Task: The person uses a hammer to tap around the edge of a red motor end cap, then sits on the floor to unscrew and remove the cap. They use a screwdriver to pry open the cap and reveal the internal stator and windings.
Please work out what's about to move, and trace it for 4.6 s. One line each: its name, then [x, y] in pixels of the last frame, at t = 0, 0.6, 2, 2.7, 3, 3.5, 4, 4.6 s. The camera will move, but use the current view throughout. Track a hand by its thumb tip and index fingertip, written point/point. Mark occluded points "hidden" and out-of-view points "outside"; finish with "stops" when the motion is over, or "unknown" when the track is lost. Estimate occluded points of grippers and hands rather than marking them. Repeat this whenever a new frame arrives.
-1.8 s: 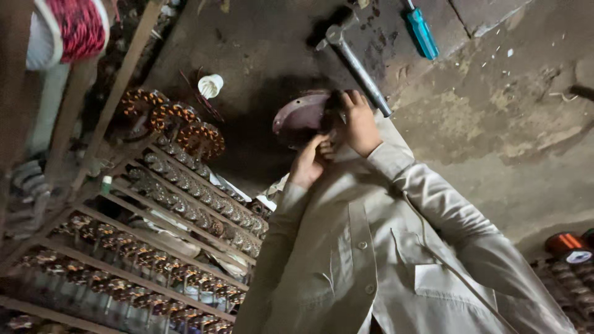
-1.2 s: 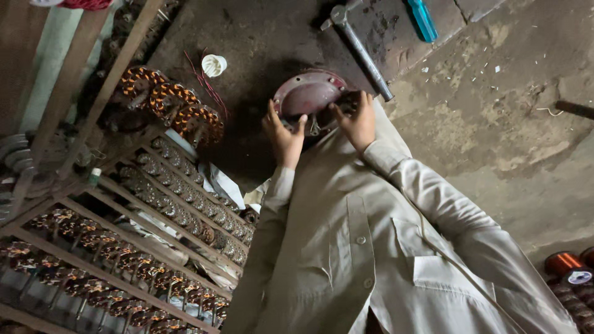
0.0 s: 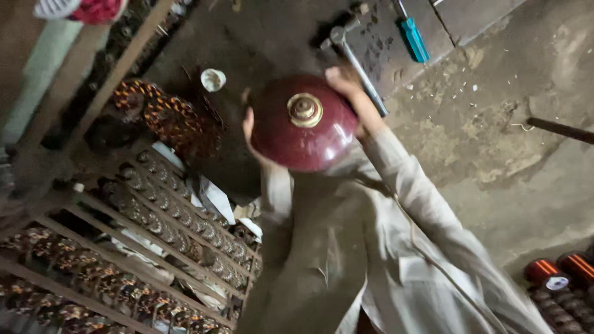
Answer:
maroon ceiling fan motor: [303, 122] [340, 166] outside [556, 23] [546, 18] [558, 49] [526, 57] [592, 26]
left hand: [247, 127]/[252, 105] [301, 138]/[306, 113] outside [551, 15]/outside [535, 7]/outside [537, 40]/[527, 15] [505, 57]/[502, 24] [554, 34]/outside
right hand: [342, 83]/[336, 71] [370, 148]/[372, 112] outside [567, 38]/[578, 32] [575, 33]/[568, 31] [586, 68]/[589, 54] [549, 64]/[565, 48] outside

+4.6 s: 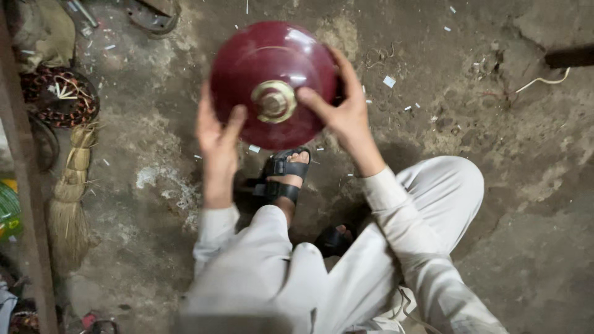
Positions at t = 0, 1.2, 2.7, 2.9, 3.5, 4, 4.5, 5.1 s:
maroon ceiling fan motor: [274, 85] [157, 210] [142, 181] [151, 183] [130, 201] [150, 181] [101, 219] [159, 188]
left hand: [242, 113]/[211, 84] [141, 225]/[116, 217] [137, 206]/[111, 201] [130, 205]/[106, 195] [117, 236]/[101, 224] [143, 202]/[117, 199] [119, 261]/[71, 259] [159, 201]/[127, 206]
right hand: [302, 100]/[330, 54] [159, 215]/[162, 164] [165, 197]/[156, 136] [176, 192]/[172, 132] [155, 224]/[144, 150] [161, 192]/[167, 133] [143, 248]/[130, 166] [186, 204]/[176, 142]

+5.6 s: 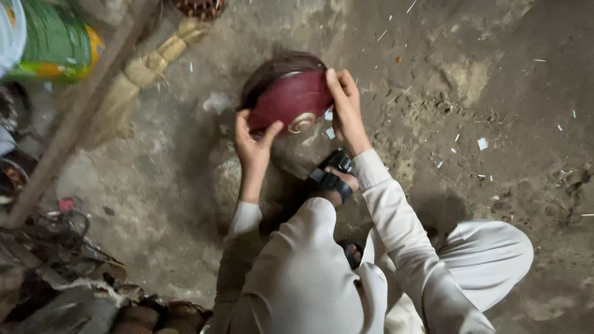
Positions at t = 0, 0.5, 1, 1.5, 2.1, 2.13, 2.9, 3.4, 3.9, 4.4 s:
maroon ceiling fan motor: [287, 93] [303, 129] [309, 137] [321, 142] [322, 157] [322, 157] [317, 162] stops
left hand: [279, 124]/[257, 112] [298, 162]/[278, 159] [298, 170]/[290, 163] [282, 106]/[284, 101] [301, 131]/[308, 130] [301, 132]/[308, 131] [296, 161]/[294, 153] [297, 166]/[294, 155] [297, 167]/[297, 158] [298, 168]/[299, 158]
right hand: [330, 79]/[325, 87] [348, 100]/[342, 112] [367, 113]/[352, 114] [357, 122]/[349, 120] [372, 121]/[348, 114] [372, 122]/[348, 115] [364, 127]/[342, 126] [361, 129]/[340, 129] stops

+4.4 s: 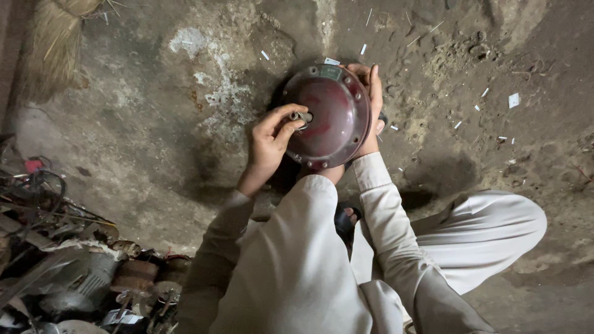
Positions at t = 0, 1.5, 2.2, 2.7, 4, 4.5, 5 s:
left hand: [298, 121]/[299, 108] [306, 117]/[300, 96] [307, 112]/[304, 100] stops
right hand: [379, 69]/[351, 69] [322, 126]/[323, 118] [325, 112]/[331, 109] [321, 123]/[326, 115] [331, 123]/[327, 106] [325, 124]/[323, 112] [326, 125]/[324, 114]

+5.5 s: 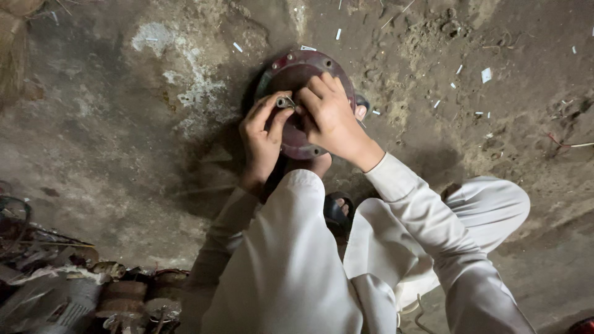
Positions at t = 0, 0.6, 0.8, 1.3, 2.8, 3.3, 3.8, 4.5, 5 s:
left hand: [286, 106]/[282, 92] [285, 105]/[283, 92] [284, 104]/[282, 90] [285, 104]/[283, 90] [288, 105]/[284, 92] [289, 106]/[288, 98] [291, 102]/[295, 89] [302, 104]/[292, 86] [296, 103]/[298, 85]
right hand: [299, 112]/[298, 103] [302, 109]/[300, 101] [300, 110]/[298, 100] [308, 117]/[299, 101] [307, 108]/[305, 99] [304, 112]/[315, 94] [307, 100]/[306, 79] [311, 103]/[321, 87] [308, 93]/[316, 86]

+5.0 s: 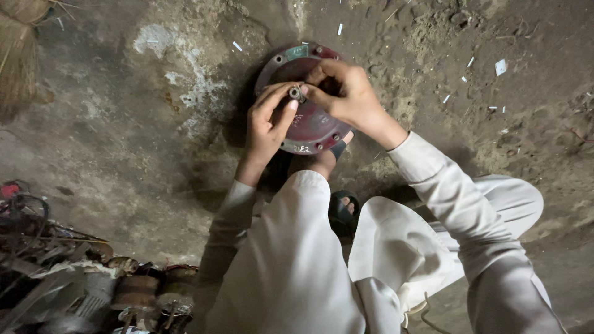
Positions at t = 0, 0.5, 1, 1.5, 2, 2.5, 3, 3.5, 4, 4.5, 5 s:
left hand: [294, 101]/[295, 82] [298, 105]/[290, 83] [299, 106]/[298, 89] [294, 114]/[303, 87] [293, 105]/[297, 85] [296, 104]/[295, 85] [295, 109]/[301, 84] [303, 105]/[302, 85] [303, 104]/[304, 82] [299, 102]/[298, 85] [295, 108]/[297, 87]
right hand: [306, 90]/[313, 83] [299, 94]/[306, 95] [310, 104]/[317, 97] [309, 113]/[307, 106] [311, 113]/[315, 102] [315, 116]/[308, 103] [308, 116]/[308, 105] [316, 112]/[319, 107] [313, 108]/[318, 103] [312, 110]/[316, 102] [308, 113]/[312, 104]

